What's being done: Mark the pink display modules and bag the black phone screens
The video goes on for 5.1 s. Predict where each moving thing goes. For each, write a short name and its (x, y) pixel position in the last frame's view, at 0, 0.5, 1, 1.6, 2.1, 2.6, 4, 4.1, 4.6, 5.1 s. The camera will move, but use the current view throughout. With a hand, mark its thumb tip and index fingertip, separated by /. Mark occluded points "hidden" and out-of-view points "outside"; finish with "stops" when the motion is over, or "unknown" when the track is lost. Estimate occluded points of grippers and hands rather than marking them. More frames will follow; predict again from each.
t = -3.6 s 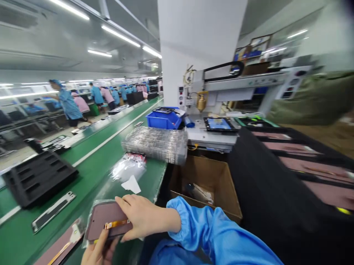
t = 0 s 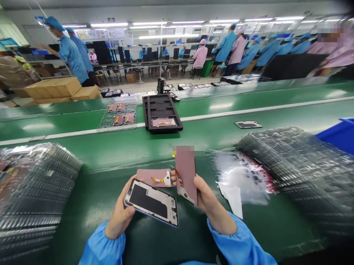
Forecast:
pink-backed display module: (186, 174) (159, 190) (156, 194) (153, 197) (148, 203) (144, 205) (149, 200) (150, 199) (142, 194) (151, 176)
black and silver phone frame: (152, 202) (146, 206) (142, 206) (139, 208) (138, 206) (143, 208) (148, 201) (149, 200) (141, 194) (151, 177)
left hand: (133, 206)/(135, 176) (136, 217)/(141, 179) (135, 217)/(140, 179) (135, 218)/(140, 181) (145, 218)/(143, 181) (146, 221)/(144, 182) (148, 227)/(146, 183) (148, 227)/(146, 183) (130, 184)/(139, 179) (158, 207)/(153, 218)
right hand: (194, 177)/(176, 170) (169, 217)/(163, 185) (167, 219)/(160, 190) (169, 220)/(161, 191) (162, 225)/(156, 195) (160, 224)/(154, 197) (161, 231)/(154, 198) (161, 237)/(153, 199) (168, 200)/(157, 202) (171, 192)/(163, 193)

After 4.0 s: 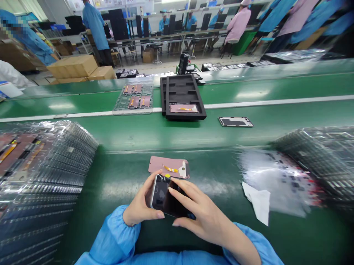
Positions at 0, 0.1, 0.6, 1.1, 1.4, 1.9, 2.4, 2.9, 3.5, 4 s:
pink-backed display module: (172, 197) (174, 197) (163, 188) (173, 168) (175, 168) (142, 135) (108, 126) stops
black and silver phone frame: (170, 199) (172, 198) (163, 190) (173, 169) (175, 169) (142, 137) (108, 128) stops
pink-backed display module: (168, 166) (168, 166) (168, 166) (168, 166) (168, 166) (168, 166) (163, 166) (166, 166) (169, 161) (181, 157)
black and silver phone frame: (235, 122) (235, 122) (235, 122) (235, 122) (235, 122) (235, 122) (235, 122) (195, 115) (198, 109) (175, 118)
left hand: (163, 218)/(161, 171) (163, 218)/(161, 172) (143, 170)/(152, 165) (172, 198)/(165, 206) (171, 191)/(167, 204) (138, 137)/(140, 133) (139, 139)/(140, 139) (178, 113)/(179, 115) (177, 117)/(177, 114) (159, 125)/(156, 119)
right hand: (175, 221)/(169, 188) (174, 227)/(169, 189) (185, 192)/(171, 192) (189, 185)/(179, 183) (189, 180)/(178, 183) (175, 146)/(172, 149) (169, 173)/(167, 162) (163, 177)/(163, 164) (166, 172)/(164, 165) (191, 167)/(180, 162)

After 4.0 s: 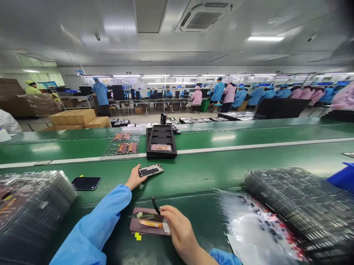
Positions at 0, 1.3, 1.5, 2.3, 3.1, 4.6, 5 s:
pink-backed display module: (156, 207) (140, 222) (138, 226) (130, 244) (126, 249) (140, 240) (132, 238)
black and silver phone frame: (151, 171) (128, 246) (127, 247) (133, 248) (128, 252) (140, 245) (131, 238)
left hand: (146, 172)/(144, 166) (116, 258)/(130, 213) (116, 261)/(129, 214) outside/(132, 218) outside/(132, 218) outside/(134, 218) (117, 220)/(129, 212)
right hand: (170, 219)/(161, 213) (161, 260)/(152, 220) (158, 262)/(150, 223) outside/(141, 238) outside/(140, 240) outside/(139, 241) (153, 244)/(146, 233)

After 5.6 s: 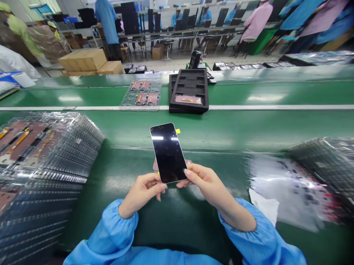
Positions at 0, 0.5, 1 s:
pink-backed display module: (169, 152) (168, 151) (162, 160)
black and silver phone frame: (169, 154) (168, 153) (162, 162)
left hand: (167, 184)/(166, 186) (164, 180)/(162, 189) (147, 169)/(156, 164)

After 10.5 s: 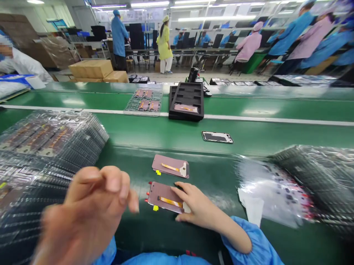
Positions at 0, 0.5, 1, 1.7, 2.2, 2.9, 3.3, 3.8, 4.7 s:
pink-backed display module: (169, 197) (169, 198) (173, 194) (181, 199) (182, 206) (183, 206) (181, 205) (165, 170) (204, 177)
clear protective film: hidden hidden hidden (181, 199) (182, 206) (182, 201) (180, 203) (325, 190) hidden
right hand: (179, 215)/(172, 189) (172, 197)/(172, 184) (178, 186)/(179, 189) (194, 172)/(189, 169) (187, 180)/(184, 183) (186, 206)/(175, 199) (179, 203)/(175, 204) outside/(345, 193) (219, 167)/(187, 183)

